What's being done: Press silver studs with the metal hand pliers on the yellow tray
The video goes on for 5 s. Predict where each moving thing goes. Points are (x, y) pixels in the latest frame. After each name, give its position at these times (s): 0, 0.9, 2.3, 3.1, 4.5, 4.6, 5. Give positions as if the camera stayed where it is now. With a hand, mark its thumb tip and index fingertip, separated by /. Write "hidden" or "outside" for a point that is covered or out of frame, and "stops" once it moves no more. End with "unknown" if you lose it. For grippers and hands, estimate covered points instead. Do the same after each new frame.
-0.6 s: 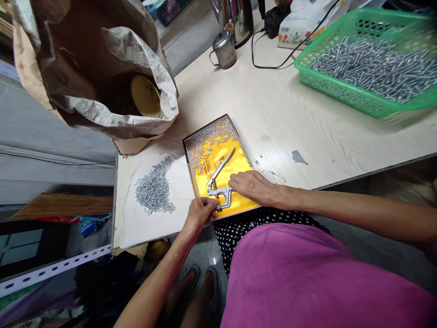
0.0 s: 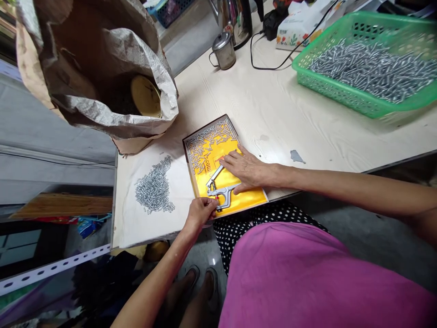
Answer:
left hand: (220, 201)/(216, 210) (234, 193)/(226, 174) (176, 199)/(178, 201) (171, 205)/(173, 205) (214, 194)/(212, 198) (216, 195)/(215, 199) (217, 197)/(216, 203)
right hand: (231, 190)/(220, 165) (236, 192)/(232, 175) (233, 195)/(236, 190) (239, 183)/(240, 189) (239, 182)/(237, 187) stops

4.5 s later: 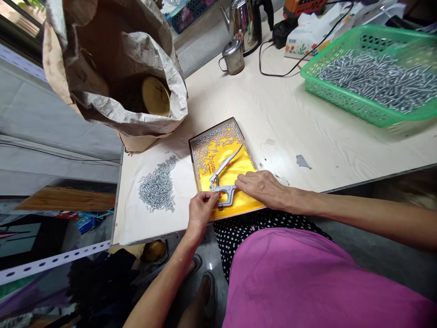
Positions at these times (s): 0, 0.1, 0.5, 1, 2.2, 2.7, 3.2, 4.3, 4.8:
metal hand pliers: (222, 184) (222, 185) (222, 186) (223, 186) (226, 186) (232, 187) (227, 182) (223, 192) hidden
left hand: (219, 194)/(217, 198) (220, 196)/(219, 200) (221, 198)/(220, 203) (223, 198)/(219, 208) (230, 196)/(223, 181) (234, 192)/(233, 180) (233, 193)/(236, 187) (174, 202)/(177, 202) (170, 203)/(175, 201)
right hand: (244, 184)/(242, 189) (243, 186)/(241, 191) (244, 187)/(241, 192) (243, 187)/(240, 191) (239, 189)/(237, 174) (238, 184)/(237, 182) (236, 185)/(236, 174) (233, 194)/(241, 196) unknown

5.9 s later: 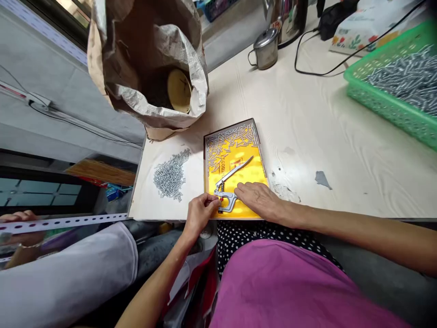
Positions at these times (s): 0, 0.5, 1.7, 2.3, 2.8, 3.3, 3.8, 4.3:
metal hand pliers: (227, 190) (222, 187) (228, 188) (228, 189) (229, 189) (229, 188) (238, 185) (242, 187)
left hand: (221, 200)/(218, 202) (205, 185)/(200, 186) (229, 199)/(224, 204) (230, 201)/(225, 208) (230, 202)/(225, 208) (228, 200)/(225, 194) (242, 194)/(238, 179) (243, 192)/(240, 187)
right hand: (243, 196)/(240, 200) (237, 185)/(235, 190) (245, 189)/(243, 193) (245, 190)/(242, 194) (243, 195)/(233, 167) (244, 193)/(240, 173) (244, 191)/(243, 180) (245, 190)/(246, 187)

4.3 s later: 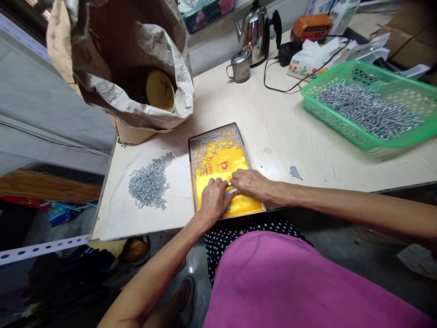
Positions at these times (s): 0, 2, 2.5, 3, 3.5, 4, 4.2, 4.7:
metal hand pliers: (229, 188) (218, 198) (218, 198) (218, 198) (218, 198) (218, 198) (218, 198) (217, 194)
small silver stud: hidden hidden hidden hidden (161, 202) (159, 202) (175, 203) (213, 206)
left hand: (232, 191)/(228, 187) (159, 192)/(163, 185) (162, 199)/(165, 192) (173, 196)/(176, 194) (165, 196)/(166, 203) (165, 201)/(166, 206) (184, 202)/(182, 200) (217, 203)/(212, 210)

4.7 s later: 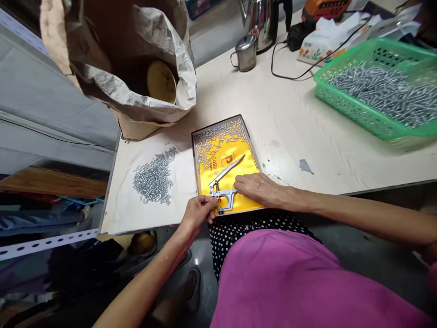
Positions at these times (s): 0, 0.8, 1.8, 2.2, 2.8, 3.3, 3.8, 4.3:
metal hand pliers: (222, 189) (221, 187) (224, 188) (224, 187) (231, 182) (230, 176) (227, 175) (222, 182)
left hand: (223, 198)/(217, 205) (229, 199)/(221, 207) (226, 205)/(222, 205) (224, 204)/(222, 205) (236, 194)/(233, 173) (235, 179)/(229, 174) (235, 185)/(237, 184) (177, 179)/(179, 180)
right hand: (239, 188)/(240, 192) (241, 189)/(236, 192) (231, 173)/(229, 164) (241, 189)/(230, 166) (240, 193)/(239, 174) (235, 176)/(238, 173) (238, 169)/(237, 164) (237, 185)/(243, 180)

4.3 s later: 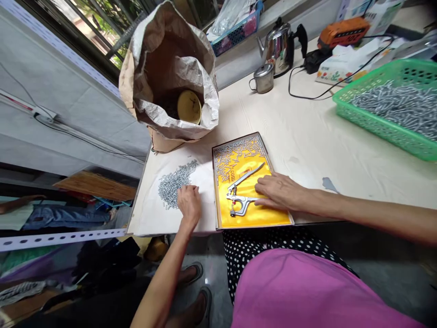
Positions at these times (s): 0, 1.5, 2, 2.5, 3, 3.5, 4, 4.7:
metal hand pliers: (240, 194) (245, 185) (243, 189) (242, 192) (241, 192) (241, 193) (251, 191) (244, 190)
left hand: (198, 189)/(199, 190) (229, 206)/(232, 209) (241, 200)/(234, 204) (244, 204)/(237, 208) (244, 206)/(237, 210) (239, 204)/(235, 205) (253, 199)/(251, 184) (247, 195)/(242, 183)
right hand: (255, 198)/(261, 194) (267, 188)/(266, 194) (265, 194)/(262, 198) (262, 195)/(259, 199) (254, 200)/(246, 176) (255, 198)/(251, 181) (258, 193)/(256, 187) (257, 195)/(258, 196)

